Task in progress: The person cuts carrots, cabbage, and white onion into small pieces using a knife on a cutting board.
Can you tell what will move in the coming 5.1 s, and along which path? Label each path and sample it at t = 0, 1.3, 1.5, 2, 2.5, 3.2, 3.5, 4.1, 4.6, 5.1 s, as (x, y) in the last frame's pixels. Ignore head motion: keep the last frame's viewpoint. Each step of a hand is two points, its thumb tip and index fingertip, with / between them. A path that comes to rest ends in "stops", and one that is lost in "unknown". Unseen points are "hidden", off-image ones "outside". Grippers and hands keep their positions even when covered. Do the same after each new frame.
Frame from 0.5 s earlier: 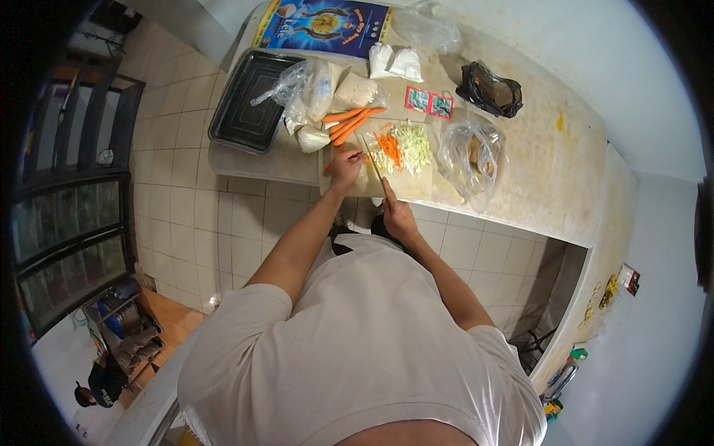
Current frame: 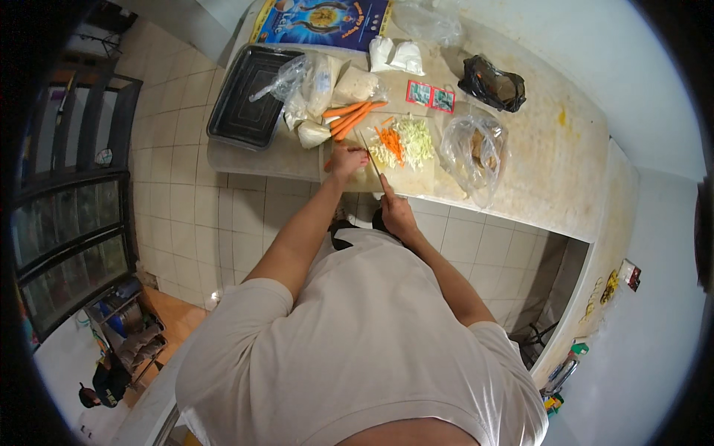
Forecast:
left hand: (365, 151)/(365, 151) (358, 156)/(359, 158) (358, 156)/(358, 159) (360, 159)/(359, 162) (358, 157)/(359, 160) (359, 158)/(361, 159) (362, 157)/(362, 157) (362, 159)/(363, 162) stops
right hand: (384, 202)/(384, 175) (379, 204)/(378, 178) (379, 201)/(378, 176) (379, 203)/(380, 182) (384, 200)/(387, 212) (380, 195)/(382, 205) (379, 191)/(381, 203) (378, 186)/(379, 199) (377, 182)/(378, 194) (373, 188)/(374, 196)

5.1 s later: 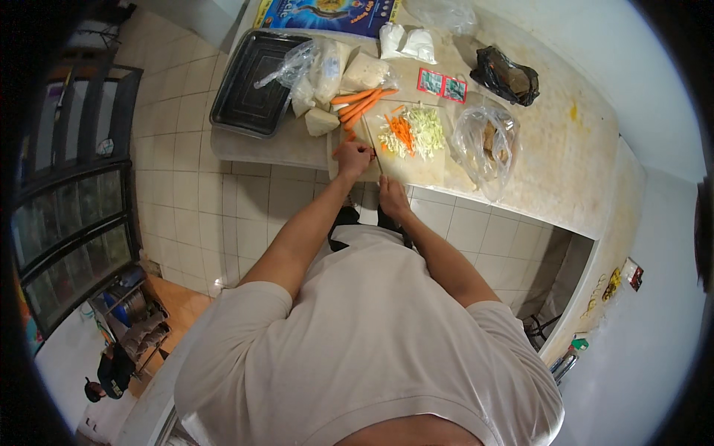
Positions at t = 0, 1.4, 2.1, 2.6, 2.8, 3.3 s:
kitchen knife: (375, 153) (381, 160) (385, 155) (383, 153) (384, 151) (393, 150)
left hand: (370, 151)/(371, 154) (363, 156)/(360, 152) (366, 147)/(365, 143) (368, 138)/(367, 140) (366, 138)/(368, 137) (368, 141)/(375, 138)
right hand: (381, 177)/(382, 185) (391, 186)/(391, 199) (395, 181)/(393, 193) (392, 178)/(392, 190) (392, 178)/(391, 188) (399, 177)/(397, 190)

